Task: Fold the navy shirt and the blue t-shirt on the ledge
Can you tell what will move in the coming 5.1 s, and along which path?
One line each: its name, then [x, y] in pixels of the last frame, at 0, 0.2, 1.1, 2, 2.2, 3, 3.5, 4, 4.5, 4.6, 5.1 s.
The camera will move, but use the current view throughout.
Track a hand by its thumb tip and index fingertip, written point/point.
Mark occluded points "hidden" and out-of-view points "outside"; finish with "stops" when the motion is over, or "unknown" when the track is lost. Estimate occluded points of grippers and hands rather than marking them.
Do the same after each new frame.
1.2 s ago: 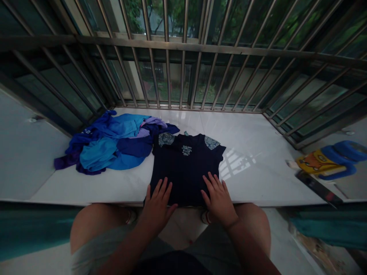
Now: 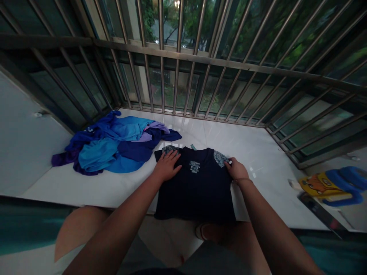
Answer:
navy shirt with patterned shoulders: [195, 186] [194, 185] [188, 184] [189, 187] stops
left hand: [180, 165]/[180, 155] [180, 161]/[178, 150] [165, 152]/[160, 146] [180, 169]/[177, 160] [172, 177]/[171, 175] [189, 157]/[192, 154] [185, 152]/[184, 148] [184, 151]/[183, 147] [181, 150]/[177, 148] [180, 150]/[178, 149] [180, 151]/[183, 147]
right hand: [225, 162]/[227, 161] [231, 165]/[233, 168] [207, 175]/[208, 164] [206, 174]/[208, 164] [206, 174]/[208, 163] [206, 174]/[208, 163] [206, 174]/[208, 163] [206, 173]/[208, 162] [210, 167]/[209, 160] [212, 165]/[212, 160] [211, 167]/[212, 160]

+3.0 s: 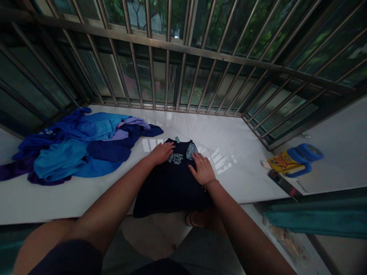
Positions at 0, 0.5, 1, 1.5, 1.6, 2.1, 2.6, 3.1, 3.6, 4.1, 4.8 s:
left hand: [172, 151]/[175, 147] [167, 146]/[167, 142] [166, 145]/[166, 141] [164, 144]/[160, 143] [163, 145]/[161, 144] [162, 146]/[166, 141] [152, 162]/[159, 163] [150, 161]/[156, 158] [154, 156]/[155, 154] [154, 155]/[154, 155] [159, 148]/[155, 150]
right hand: [190, 165]/[192, 155] [190, 165]/[191, 155] [190, 165]/[191, 154] [193, 158]/[192, 152] [195, 156]/[195, 151] [194, 158]/[195, 151] [194, 159]/[197, 148] [195, 161]/[190, 155] [192, 146]/[189, 144] [186, 160]/[190, 156] [208, 151]/[209, 154]

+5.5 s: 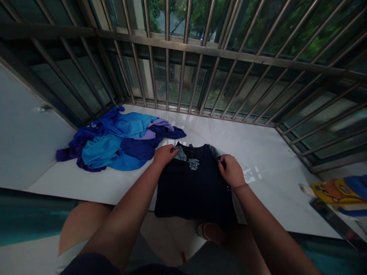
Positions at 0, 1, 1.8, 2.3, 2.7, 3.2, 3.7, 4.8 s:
navy shirt with patterned shoulders: [194, 185] [193, 187] [194, 192] [195, 198] [187, 193] [189, 194] [198, 192] [194, 208]
left hand: [177, 150]/[173, 152] [178, 150]/[175, 151] [171, 159]/[178, 158] [167, 190]/[171, 181] [163, 173]/[166, 164] [179, 170]/[180, 161] [176, 154]/[181, 151] [152, 207]/[156, 208]
right hand: [219, 162]/[219, 162] [203, 147]/[205, 149] [215, 157]/[211, 155] [219, 181]/[214, 177] [207, 176]/[206, 166] [210, 174]/[211, 170] [224, 168]/[220, 163] [240, 232]/[230, 229]

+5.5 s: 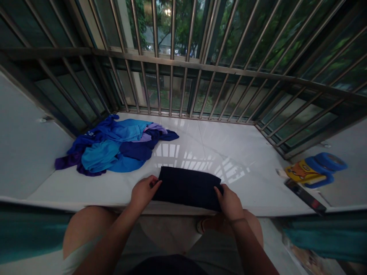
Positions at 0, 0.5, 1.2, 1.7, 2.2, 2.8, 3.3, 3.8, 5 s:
navy shirt with patterned shoulders: [188, 188] [189, 181] [178, 184] [180, 183] [245, 159] [249, 161] stops
left hand: [159, 181]/[157, 184] [169, 182]/[168, 178] [166, 174]/[165, 173] [163, 174]/[163, 177] [164, 176]/[164, 179] [164, 178]/[164, 181] [166, 180]/[165, 182] stops
right hand: [217, 187]/[219, 188] [204, 162]/[206, 160] [183, 195]/[179, 180] [190, 195]/[181, 180] [246, 169]/[249, 161] [223, 184]/[222, 179] stops

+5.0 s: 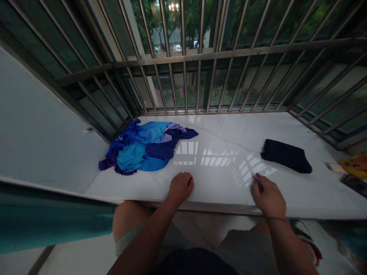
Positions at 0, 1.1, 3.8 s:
blue Yantai marathon t-shirt: [137, 133] [139, 133] [174, 214]
left hand: [191, 180]/[191, 182] [158, 136]/[156, 135] [156, 234]/[149, 186]
right hand: [254, 184]/[252, 178] [254, 184]/[252, 179] [203, 218]/[196, 214]

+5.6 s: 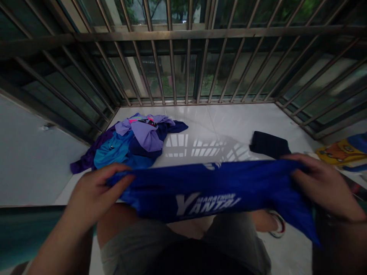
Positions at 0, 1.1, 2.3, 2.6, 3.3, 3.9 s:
blue Yantai marathon t-shirt: [206, 191] [216, 171] [189, 178] [190, 179] [188, 180] [189, 174]
pile of blue and purple clothes: [129, 144] [106, 137] [109, 141] stops
left hand: [129, 176]/[130, 172] [147, 126]/[143, 125] [140, 172]/[140, 162] [174, 167]/[175, 155] [176, 160]/[174, 149] [178, 152]/[175, 142]
right hand: [281, 161]/[275, 160] [192, 167]/[194, 154] [202, 163]/[202, 153] [204, 159]/[207, 149] [203, 158]/[207, 148] [205, 150]/[208, 149]

